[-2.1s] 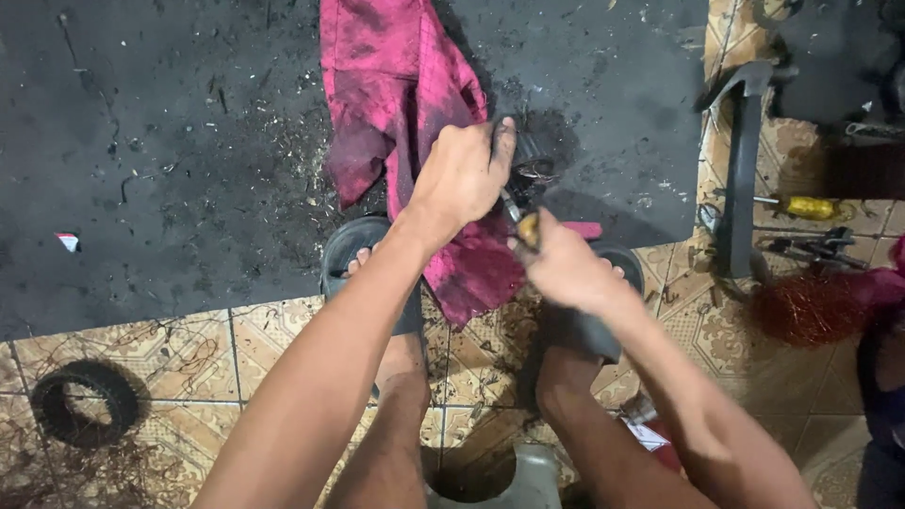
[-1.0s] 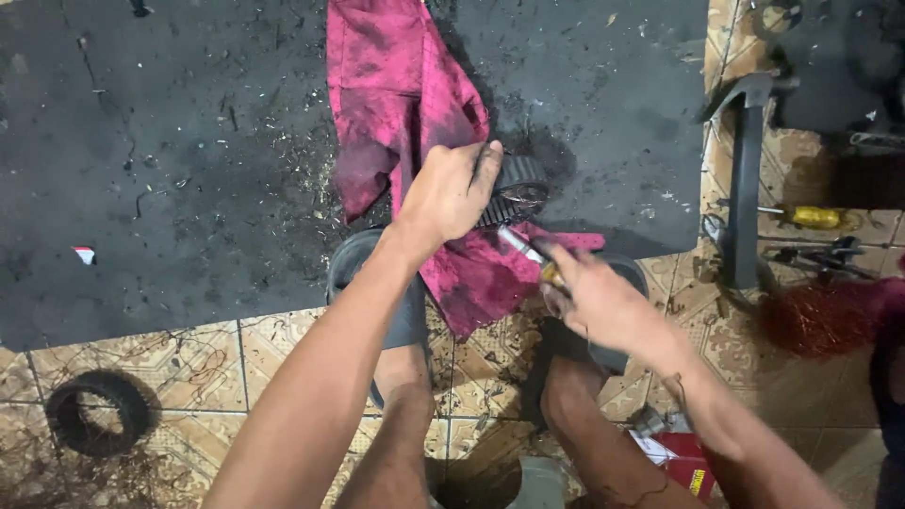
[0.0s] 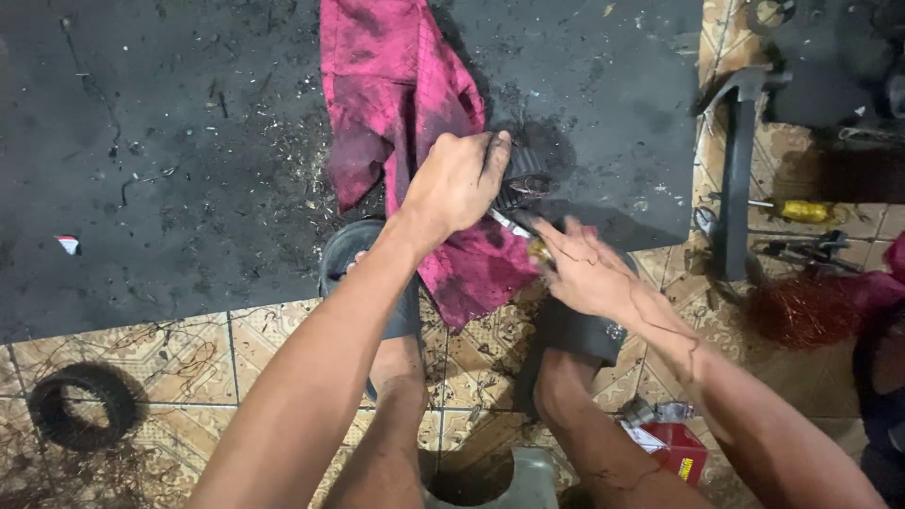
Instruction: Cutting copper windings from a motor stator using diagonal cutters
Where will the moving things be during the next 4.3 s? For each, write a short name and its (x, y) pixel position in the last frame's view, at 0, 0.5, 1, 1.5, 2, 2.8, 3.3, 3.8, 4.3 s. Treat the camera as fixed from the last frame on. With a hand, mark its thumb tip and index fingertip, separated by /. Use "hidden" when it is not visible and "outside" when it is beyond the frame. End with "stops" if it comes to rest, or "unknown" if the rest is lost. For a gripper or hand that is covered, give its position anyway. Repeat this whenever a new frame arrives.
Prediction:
yellow-handled cutting pliers: (532, 242) (521, 234) (525, 238) (519, 236) (522, 280) (528, 244) (523, 246) (516, 242) (501, 264)
black motor stator with copper windings: (505, 174) (501, 177) (503, 169) (504, 177) (511, 182) (506, 185) (496, 184) (497, 180) (476, 179)
left hand: (503, 141)/(495, 174) (498, 133)/(492, 165) (503, 135)/(498, 163) (501, 139)/(493, 168) (513, 152)/(504, 174) (509, 153)/(494, 182) (483, 138)/(477, 175) (479, 137)/(479, 178) (445, 127)/(449, 172)
right hand: (552, 269)/(541, 231) (496, 242)/(510, 242) (532, 282)/(539, 233) (506, 217)/(503, 222) (539, 293)/(533, 272) (509, 260)/(526, 247) (511, 248)/(518, 249) (502, 254)/(518, 241) (494, 284)/(503, 256)

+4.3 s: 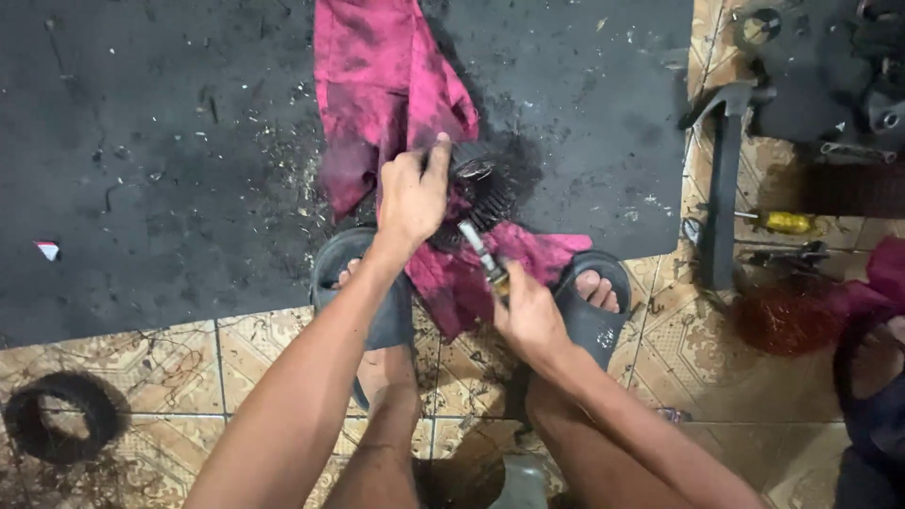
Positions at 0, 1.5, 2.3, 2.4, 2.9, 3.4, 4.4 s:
yellow-handled cutting pliers: (495, 273) (541, 235) (530, 242) (544, 250) (504, 258) (507, 253) (503, 321)
black motor stator with copper windings: (472, 189) (487, 181) (496, 187) (495, 185) (497, 184) (508, 189) (508, 182)
left hand: (442, 137)/(445, 181) (499, 133)/(493, 166) (492, 138)/(488, 174) (492, 136)/(490, 175) (514, 140)/(502, 174) (522, 152)/(507, 181) (513, 143)/(500, 167)
right hand: (488, 293)/(497, 265) (576, 283)/(546, 239) (518, 250)/(525, 252) (519, 279)/(532, 239) (510, 258)/(507, 242) (512, 246)/(506, 240) (512, 357)/(513, 315)

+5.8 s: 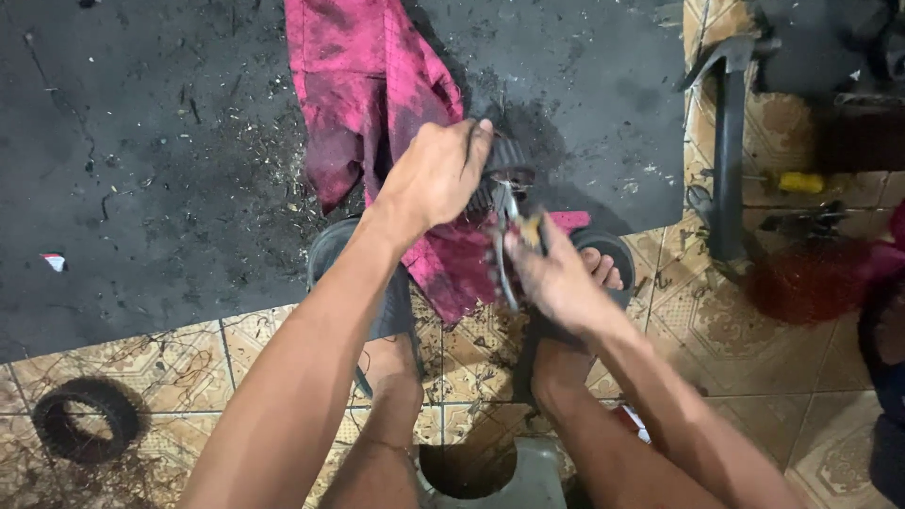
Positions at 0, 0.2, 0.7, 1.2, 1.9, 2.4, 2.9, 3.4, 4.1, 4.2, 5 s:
yellow-handled cutting pliers: (515, 232) (527, 281) (553, 270) (533, 245) (518, 267) (507, 254) (568, 218) (525, 206) (514, 248) (502, 239) (530, 234)
black motor stator with copper windings: (488, 171) (484, 170) (481, 169) (479, 169) (463, 183) (455, 134) (449, 146) stops
left hand: (489, 133)/(483, 165) (481, 133)/(477, 161) (476, 133)/(480, 143) (505, 129)/(492, 155) (489, 127)/(462, 154) (460, 83)/(456, 87) (477, 107)/(466, 118) (511, 100)/(452, 100) (487, 78)/(438, 118) (493, 85)/(449, 127) (497, 122)/(477, 131)
right hand: (485, 243)/(493, 215) (506, 309)/(528, 275) (557, 288)/(582, 254) (531, 260)/(551, 226) (514, 294)/(520, 269) (496, 282)/(502, 267) (568, 249)/(571, 211) (519, 220)/(547, 174) (523, 261)/(522, 246) (508, 256)/(504, 234) (527, 247)/(536, 235)

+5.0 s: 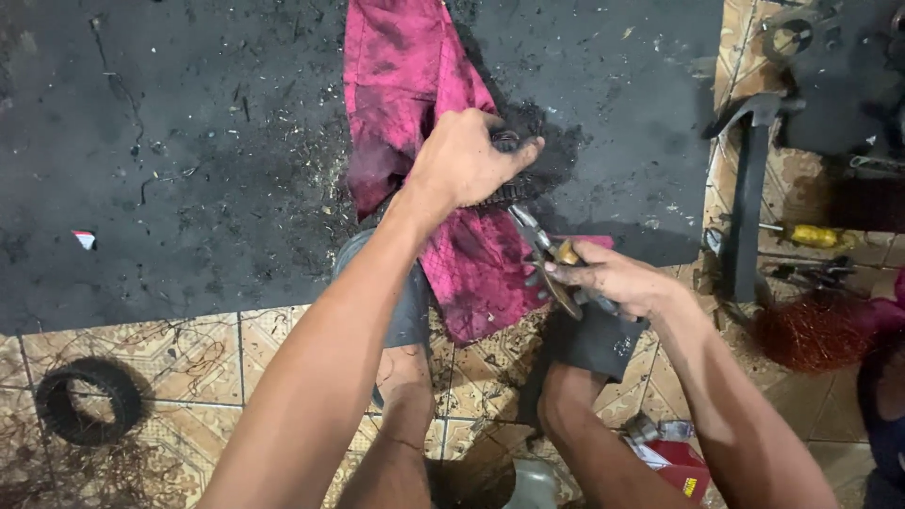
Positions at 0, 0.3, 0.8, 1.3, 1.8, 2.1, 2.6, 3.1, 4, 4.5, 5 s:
yellow-handled cutting pliers: (552, 259) (554, 258) (517, 232) (524, 247) (511, 213) (525, 252) (550, 275) (577, 289) (577, 233) (570, 227) (539, 223)
black motor stator with copper windings: (489, 168) (487, 167) (500, 161) (496, 162) (508, 162) (502, 161) (496, 155) (499, 156) (498, 169) (500, 172) (515, 153)
left hand: (541, 151)/(518, 157) (541, 156)/(517, 161) (554, 154)/(532, 157) (550, 132)/(499, 118) (555, 136)/(510, 167) (551, 133)/(509, 162) (546, 128)/(504, 161) (557, 113)/(503, 132) (559, 151)/(534, 122) (562, 151)/(533, 127) (580, 165)/(508, 142)
right hand: (549, 271)/(556, 260) (546, 273)/(556, 256) (504, 280)/(522, 229) (523, 264)/(521, 258) (536, 254)/(542, 194) (526, 281)/(519, 277) (543, 295)/(559, 295) (619, 321)/(572, 288) (571, 254)/(576, 253) (563, 264)/(571, 248) (513, 230)/(524, 232)

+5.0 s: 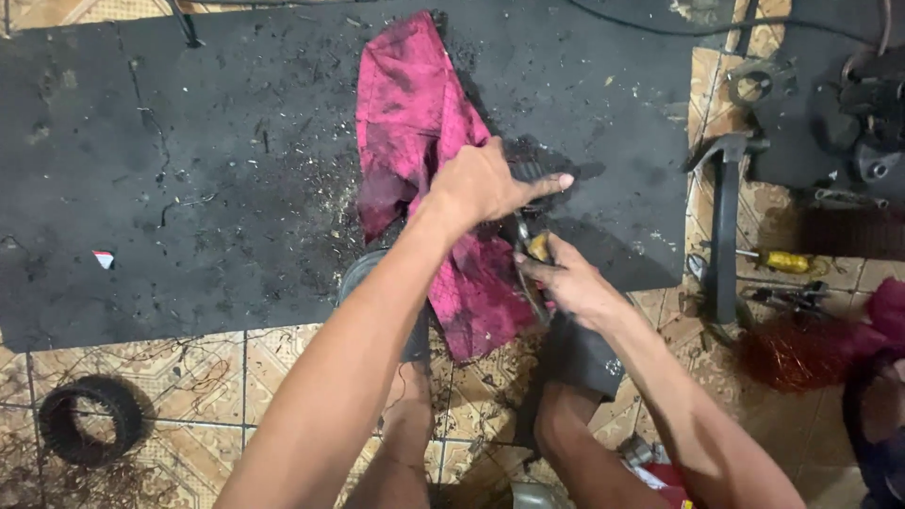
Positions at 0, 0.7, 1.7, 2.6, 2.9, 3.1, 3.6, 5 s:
yellow-handled cutting pliers: (530, 249) (527, 245) (556, 276) (532, 235) (526, 306) (534, 308) (547, 276) (506, 265)
left hand: (565, 196)/(501, 175) (561, 210)/(510, 186) (543, 199)/(511, 180) (553, 201)/(520, 177) (539, 191)/(513, 171) (545, 197)/(515, 173) (539, 191)/(513, 175) (549, 208)/(516, 189)
right hand: (507, 255)/(517, 257) (520, 249)/(523, 235) (568, 311)/(562, 264) (504, 242)/(517, 242) (512, 331)/(527, 295) (515, 332)/(524, 298) (535, 295)/(543, 258) (499, 285)/(504, 262)

